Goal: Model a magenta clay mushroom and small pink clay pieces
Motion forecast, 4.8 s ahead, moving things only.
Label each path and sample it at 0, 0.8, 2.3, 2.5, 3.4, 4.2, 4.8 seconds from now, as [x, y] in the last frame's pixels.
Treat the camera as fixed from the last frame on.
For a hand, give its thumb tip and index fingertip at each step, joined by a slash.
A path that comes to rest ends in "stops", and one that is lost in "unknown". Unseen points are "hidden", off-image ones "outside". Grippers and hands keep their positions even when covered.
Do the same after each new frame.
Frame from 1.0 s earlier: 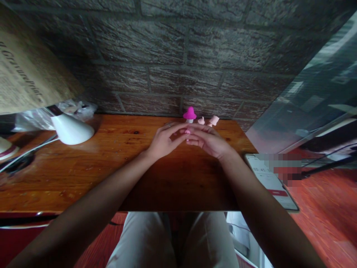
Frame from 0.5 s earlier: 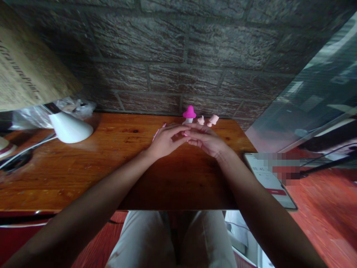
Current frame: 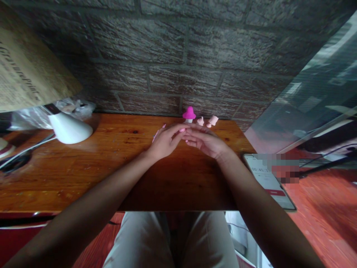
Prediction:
small pink clay piece: [182, 130] hidden hidden [192, 143] [187, 130] [180, 129] [183, 126]
left hand: [184, 133]/[190, 127] [189, 140]/[194, 130] [189, 137]/[200, 125] [192, 142]/[201, 134] [191, 135]/[189, 129] [183, 122]/[181, 132] [186, 126]/[185, 126]
right hand: [187, 131]/[185, 127] [186, 136]/[184, 131] [187, 135]/[187, 131] [188, 139]/[186, 132] [187, 127]/[186, 128] [190, 122]/[189, 127] [187, 124]/[186, 130]

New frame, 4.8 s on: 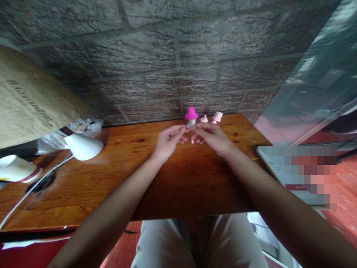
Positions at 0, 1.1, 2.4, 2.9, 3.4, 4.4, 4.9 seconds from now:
left hand: [188, 128]/[188, 128] [190, 129]/[193, 135] [187, 125]/[188, 141] [189, 128]/[187, 142] [189, 128]/[188, 141] [190, 130]/[189, 136] [189, 130]/[188, 130]
right hand: [189, 127]/[190, 133] [186, 138]/[184, 130] [188, 134]/[184, 133] [186, 136]/[184, 135] [188, 134]/[186, 137] [189, 132]/[186, 134] [188, 131]/[189, 136]

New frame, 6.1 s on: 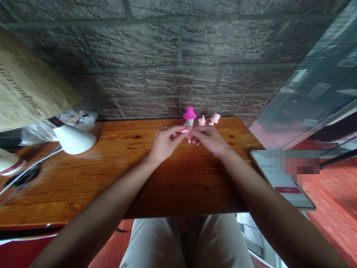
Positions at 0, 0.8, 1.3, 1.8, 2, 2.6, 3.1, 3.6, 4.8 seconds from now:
small pink clay piece: [185, 131] [188, 133] [187, 133] [187, 133] [187, 134] [187, 134] [185, 136] [183, 136] [199, 121]
left hand: [186, 135]/[188, 130] [188, 135]/[188, 133] [188, 135]/[189, 133] [189, 137]/[189, 137] [188, 137]/[189, 137] [187, 139]/[187, 141] [185, 137]/[186, 139] [184, 138]/[186, 138] [187, 139]/[189, 139]
right hand: [187, 128]/[187, 138] [187, 128]/[188, 137] [187, 128]/[188, 137] [187, 130]/[186, 134] [187, 130]/[185, 134] [185, 133]/[185, 138] [185, 135]/[185, 137] [183, 138]/[183, 135] [200, 116]/[197, 118]

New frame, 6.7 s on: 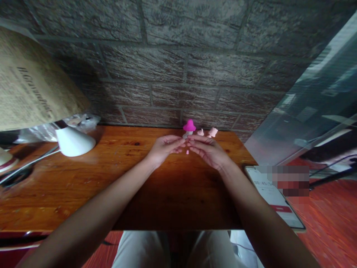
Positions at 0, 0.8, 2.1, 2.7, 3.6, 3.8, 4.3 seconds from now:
left hand: [185, 141]/[185, 141] [183, 141]/[183, 136] [183, 143]/[184, 142] [178, 148]/[181, 150] [181, 149]/[184, 149] [184, 151]/[183, 153] [183, 153]/[184, 152]
right hand: [191, 143]/[189, 137] [189, 145]/[188, 139] [189, 143]/[190, 139] [187, 147]/[186, 145] [189, 147]/[190, 142] [189, 148]/[191, 145] [191, 151]/[190, 147]

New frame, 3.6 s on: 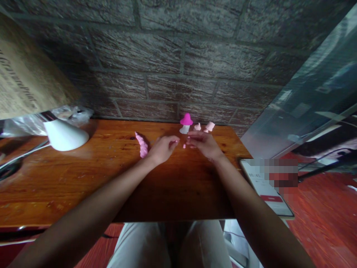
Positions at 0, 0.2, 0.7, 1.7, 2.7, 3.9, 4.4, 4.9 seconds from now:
left hand: [178, 144]/[181, 144] [181, 146]/[180, 147] [180, 147]/[181, 147] [183, 143]/[181, 140] [184, 139]/[182, 137] [186, 145]/[187, 140] [185, 141]/[184, 139] [184, 140]/[184, 138]
right hand: [185, 142]/[187, 137] [186, 143]/[188, 140] [188, 146]/[187, 141] [185, 145]/[188, 141] [184, 141]/[184, 139] [180, 149]/[180, 145] stops

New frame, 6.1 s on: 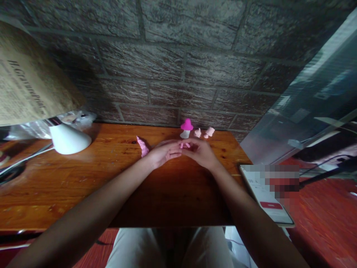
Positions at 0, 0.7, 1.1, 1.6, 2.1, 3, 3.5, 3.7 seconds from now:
left hand: [182, 142]/[184, 143] [183, 144]/[183, 141] [183, 144]/[183, 143] [183, 145]/[182, 143] [174, 151]/[177, 152] [185, 148]/[188, 142] [186, 149]/[187, 141] [187, 145]/[187, 138]
right hand: [179, 150]/[179, 146] [181, 149]/[180, 142] [185, 144]/[183, 139] [185, 145]/[184, 140] [185, 145]/[184, 141] [183, 147]/[182, 140] [185, 145]/[183, 139] [186, 143]/[184, 138]

